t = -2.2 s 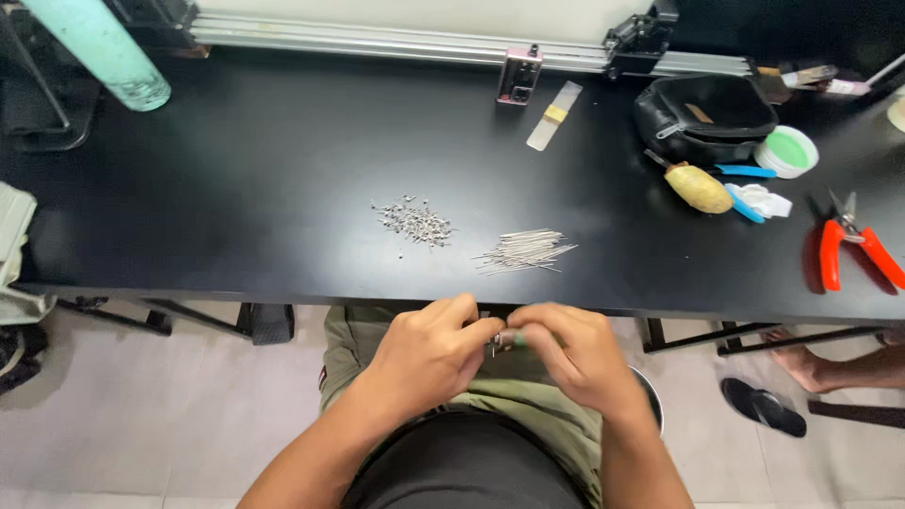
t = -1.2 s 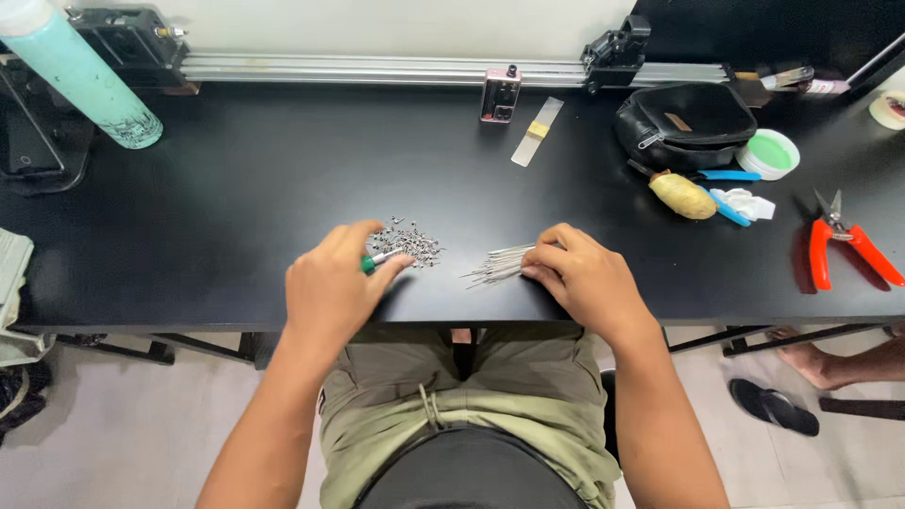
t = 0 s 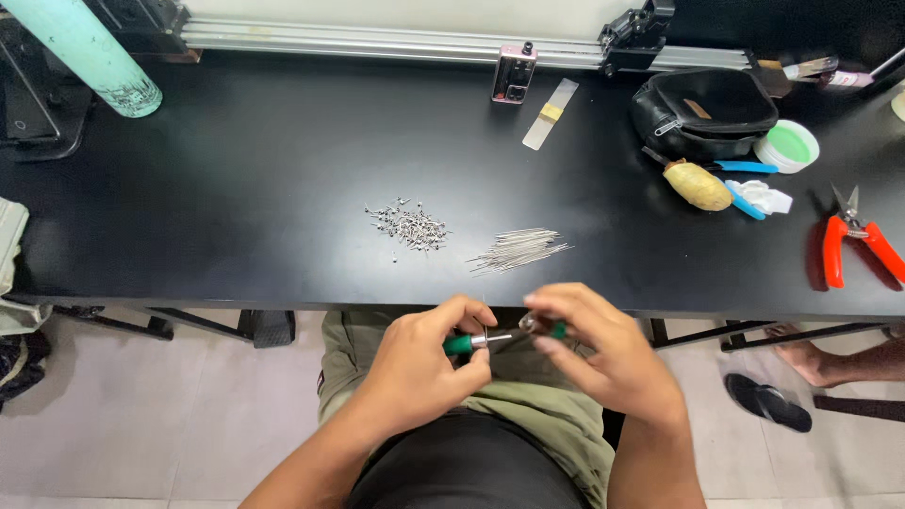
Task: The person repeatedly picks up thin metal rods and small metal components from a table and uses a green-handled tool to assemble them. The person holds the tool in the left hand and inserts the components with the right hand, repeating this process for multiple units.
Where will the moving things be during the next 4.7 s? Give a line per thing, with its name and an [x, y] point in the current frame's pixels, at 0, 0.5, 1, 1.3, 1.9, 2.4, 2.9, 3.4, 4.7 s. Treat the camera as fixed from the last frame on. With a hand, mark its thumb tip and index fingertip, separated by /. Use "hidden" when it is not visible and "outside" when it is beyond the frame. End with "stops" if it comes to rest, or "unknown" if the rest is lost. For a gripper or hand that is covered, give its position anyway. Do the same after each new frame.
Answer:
green-handled coiling tool with thin shaft: [468, 344] [471, 354] [475, 349] [472, 352] [472, 352] [452, 318] [397, 273] [473, 355] [485, 349]
green and metal winding cap: [544, 327] [507, 351] [510, 347] [513, 349] [513, 349] [556, 295] hidden hidden [521, 348]
thin metal rod: [485, 334] [497, 327] [485, 363] [489, 360] [489, 357] hidden hidden hidden hidden
left hand: [480, 357]/[490, 326] [482, 364]/[500, 344] [470, 352]/[483, 339] [472, 354]/[498, 337] [474, 358]/[498, 336] [464, 335]/[472, 268] [427, 266]/[424, 245] [495, 361]/[516, 338] [484, 353]/[504, 338]
right hand: [542, 340]/[527, 306] [526, 364]/[517, 370] [511, 370]/[503, 343] [526, 329]/[511, 352] [512, 357]/[507, 345] [547, 313]/[539, 284] [539, 245]/[544, 251] [524, 322]/[527, 332] [529, 328]/[537, 363]

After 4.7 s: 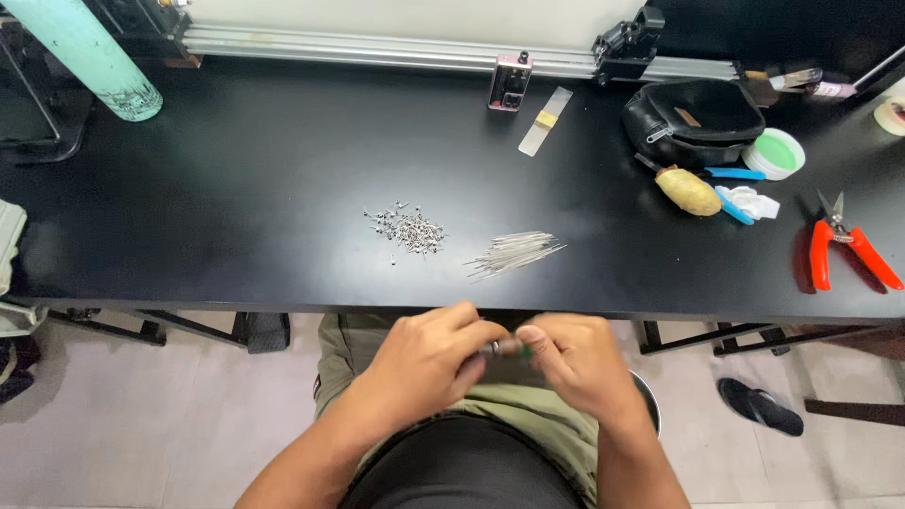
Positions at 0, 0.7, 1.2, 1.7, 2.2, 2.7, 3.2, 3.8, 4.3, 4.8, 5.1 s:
green-handled coiling tool with thin shaft: [481, 349] [474, 345] [474, 345] [401, 259] [444, 320] [468, 356] [462, 336] [465, 351] [478, 347] [484, 343] [481, 339]
green and metal winding cap: [516, 348] [512, 344] [512, 346] [579, 262] [563, 282] [545, 305] [526, 330] [505, 346] [516, 347] [512, 341] [512, 339]
thin metal rod: hidden hidden hidden hidden hidden [504, 351] [480, 319] [490, 326] [492, 336] stops
left hand: [479, 353]/[500, 338] [475, 351]/[498, 312] [473, 350]/[496, 312] [425, 262]/[416, 209] [473, 320]/[477, 297] [497, 363]/[512, 354] [480, 348]/[480, 324] [481, 359]/[493, 339] [480, 352]/[500, 320] [479, 331]/[489, 329] [471, 333]/[494, 319]
right hand: [524, 328]/[532, 363] [522, 326]/[519, 355] [517, 320]/[530, 372] [563, 275]/[552, 240] [542, 245]/[538, 249] [513, 335]/[515, 348] [528, 341]/[525, 327] [526, 356]/[518, 370] [526, 317]/[530, 377] [527, 319]/[506, 331] [522, 314]/[527, 357]

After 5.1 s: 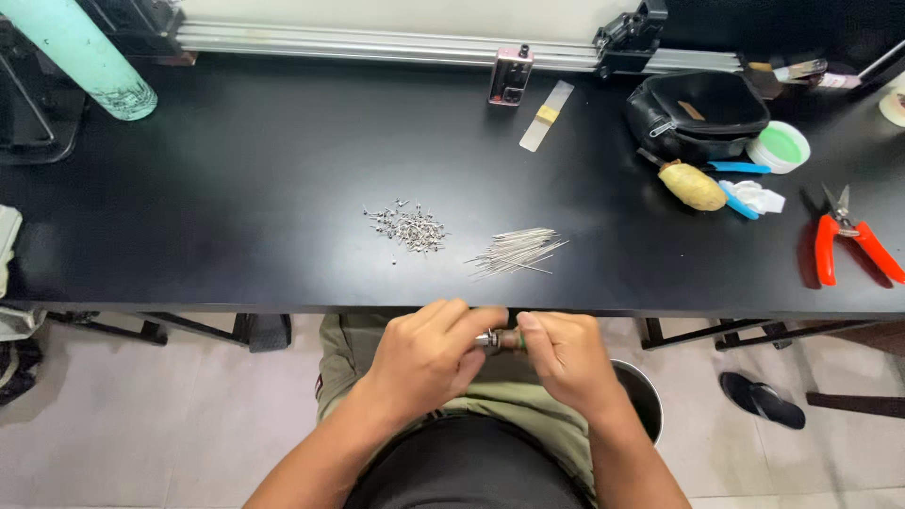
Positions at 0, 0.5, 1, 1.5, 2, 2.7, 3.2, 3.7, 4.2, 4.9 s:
green-handled coiling tool with thin shaft: [481, 339] [475, 341] [411, 270] [452, 333] [470, 358] [461, 344] [480, 355] [480, 351] [471, 354] [446, 304]
green and metal winding cap: [512, 339] [509, 340] [568, 268] hidden hidden [520, 338] [518, 352] [510, 347] [510, 353] [568, 286]
thin metal rod: hidden hidden hidden hidden [503, 351] [485, 334] [498, 351] [489, 362] [485, 360] hidden
left hand: [471, 334]/[494, 320] [480, 337]/[500, 302] [436, 274]/[428, 220] [474, 341]/[489, 313] [493, 367]/[512, 350] [479, 355]/[490, 330] [487, 359]/[505, 341] [473, 348]/[479, 354] [470, 354]/[477, 354] [465, 321]/[464, 250]
right hand: [522, 314]/[527, 357] [519, 319]/[511, 362] [546, 278]/[538, 251] [536, 255]/[538, 260] [520, 323]/[520, 334] [543, 339]/[526, 358] [527, 326]/[537, 372] [522, 334]/[509, 336] [508, 367]/[494, 348] [554, 302]/[545, 265]

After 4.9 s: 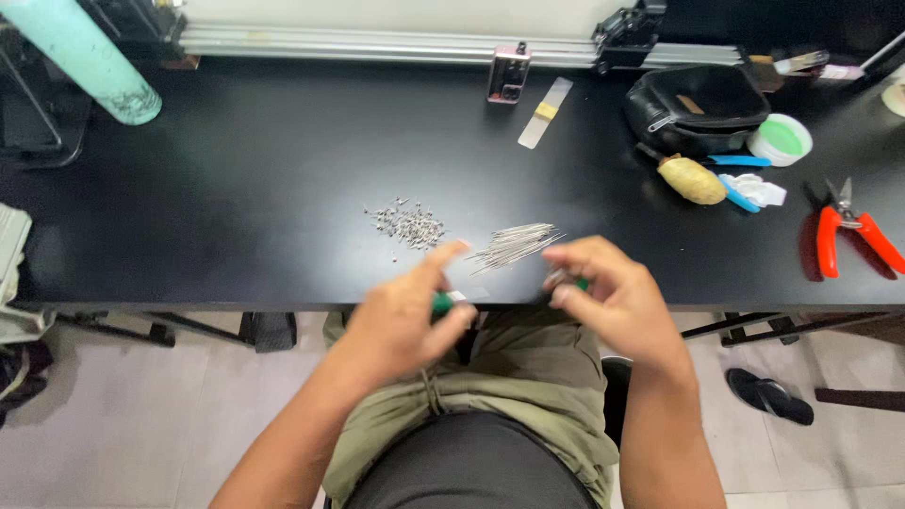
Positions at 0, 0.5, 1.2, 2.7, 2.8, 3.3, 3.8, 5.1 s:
green-handled coiling tool with thin shaft: [445, 301] [417, 307] [468, 351] [480, 348] [486, 347] [477, 344] [470, 344] [471, 336]
green and metal winding cap: [567, 281] hidden hidden [519, 348] [516, 347] [512, 341] [516, 342] hidden
thin metal rod: hidden hidden [505, 337] [496, 335] [498, 347] [488, 354] [489, 348] hidden
left hand: [465, 318]/[462, 247] [448, 301]/[446, 270] [492, 356]/[509, 338] [489, 367]/[503, 322] [479, 351]/[505, 335] [469, 342]/[484, 339] [474, 345]/[493, 336] [481, 340]/[496, 320]
right hand: [553, 297]/[543, 262] [533, 242]/[534, 246] [521, 309]/[518, 317] [528, 318]/[545, 371] [519, 327]/[507, 349] [514, 352]/[502, 334] [513, 348]/[505, 339] [534, 271]/[528, 278]

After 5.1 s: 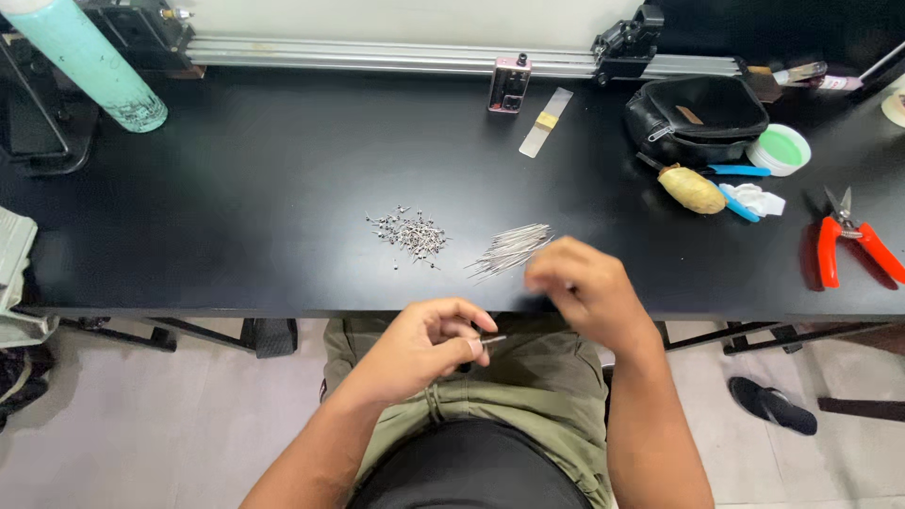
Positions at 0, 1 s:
right hand: [531, 278]/[525, 286] [526, 351]/[525, 341]

